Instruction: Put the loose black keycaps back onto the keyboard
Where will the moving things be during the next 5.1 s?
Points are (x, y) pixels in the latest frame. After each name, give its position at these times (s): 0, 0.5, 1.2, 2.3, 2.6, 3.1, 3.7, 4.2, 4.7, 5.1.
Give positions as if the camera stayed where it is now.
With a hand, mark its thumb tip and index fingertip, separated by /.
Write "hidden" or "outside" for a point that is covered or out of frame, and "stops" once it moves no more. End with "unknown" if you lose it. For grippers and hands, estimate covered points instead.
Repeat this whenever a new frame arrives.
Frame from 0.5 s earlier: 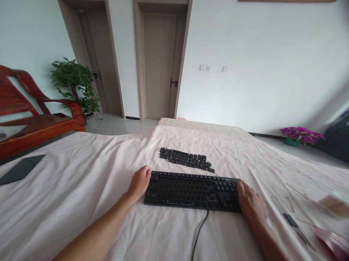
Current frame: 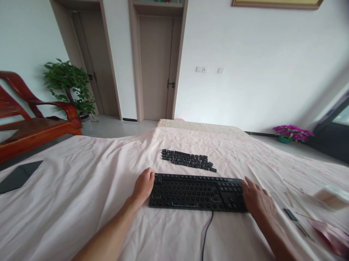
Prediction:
small black keycap: (172, 162) (172, 162) (169, 165) (165, 177) (164, 181) (164, 181) hidden hidden (165, 180) (165, 180)
right hand: (243, 183)/(244, 178) (177, 160)/(177, 162) (169, 164)/(169, 164) (166, 176)/(164, 175) (163, 182)/(164, 182) (164, 180)/(165, 184) (165, 186)/(162, 188) (169, 184)/(163, 182) (179, 163)/(177, 163) (176, 161)/(176, 163)

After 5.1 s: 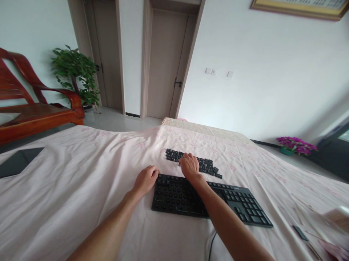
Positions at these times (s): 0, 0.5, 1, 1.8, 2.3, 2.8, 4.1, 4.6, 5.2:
small black keycap: (181, 164) (176, 169) (176, 170) (173, 182) (173, 182) hidden (174, 182) stops
small black keycap: hidden hidden hidden (183, 165) (183, 165) (183, 165) (179, 169) (179, 169) (179, 182)
right hand: (182, 162)/(181, 165) (177, 167)/(176, 168) (176, 170)/(175, 169) (172, 184)/(172, 185) (176, 187)/(173, 187) (177, 191)/(172, 188) (181, 168)/(180, 168) (180, 169)/(179, 169) (180, 184)/(179, 186)

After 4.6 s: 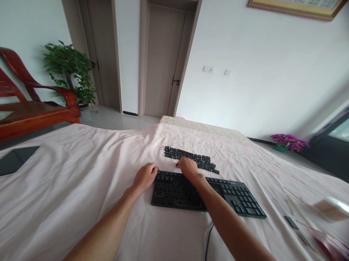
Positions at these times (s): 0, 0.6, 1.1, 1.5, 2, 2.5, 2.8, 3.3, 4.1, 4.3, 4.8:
small black keycap: (178, 165) (178, 178) stops
small black keycap: hidden (186, 163) (186, 163) (186, 163) (186, 163) (186, 163) (186, 163) (181, 167) (183, 169) (183, 178) (181, 179)
right hand: (178, 166)/(178, 166) (178, 180)/(178, 182) (178, 181)/(178, 183) (178, 183)/(176, 186) (181, 186)/(174, 185) (193, 164)/(189, 163) (188, 161)/(188, 164) (183, 165)/(182, 165) (183, 169)/(181, 168) (183, 179)/(181, 177) (182, 180)/(181, 182)

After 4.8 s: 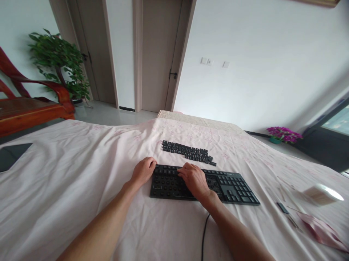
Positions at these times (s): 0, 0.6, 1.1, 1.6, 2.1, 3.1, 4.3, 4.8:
left hand: (154, 162)/(156, 166) (154, 162)/(156, 166) (154, 163)/(156, 165) (158, 162)/(159, 163) (174, 174)/(174, 173) (161, 179)/(160, 166) (157, 163)/(160, 163) (157, 161)/(160, 161)
right hand: (180, 173)/(179, 174) (183, 177)/(178, 176) (183, 174)/(177, 174) (186, 176)/(184, 184) (198, 169)/(187, 172) (181, 179)/(175, 176) (192, 162)/(188, 160) (189, 155)/(189, 158)

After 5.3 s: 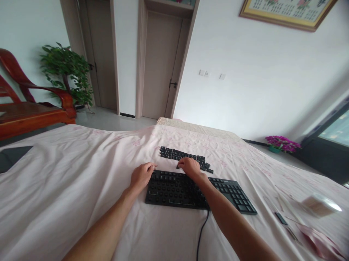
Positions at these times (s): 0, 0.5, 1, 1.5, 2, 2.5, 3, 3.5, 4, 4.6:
small black keycap: (178, 167) (177, 166) (181, 164) (180, 178) stops
right hand: (180, 166)/(179, 165) (179, 167)/(177, 166) (181, 165)/(179, 165) (181, 179)/(180, 180) (180, 180)/(181, 183) (183, 185)/(179, 185) (188, 171)/(185, 171) (189, 163)/(189, 166) (185, 166)/(184, 167) (184, 170)/(182, 168)

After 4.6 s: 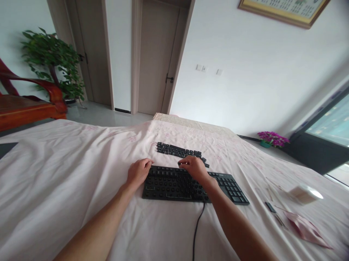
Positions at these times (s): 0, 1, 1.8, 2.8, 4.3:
small black keycap: (181, 164) (182, 175) stops
right hand: (182, 165)/(180, 163) (183, 177)/(182, 180) (185, 179)/(179, 176) (182, 175)/(180, 173) (195, 159)/(191, 159)

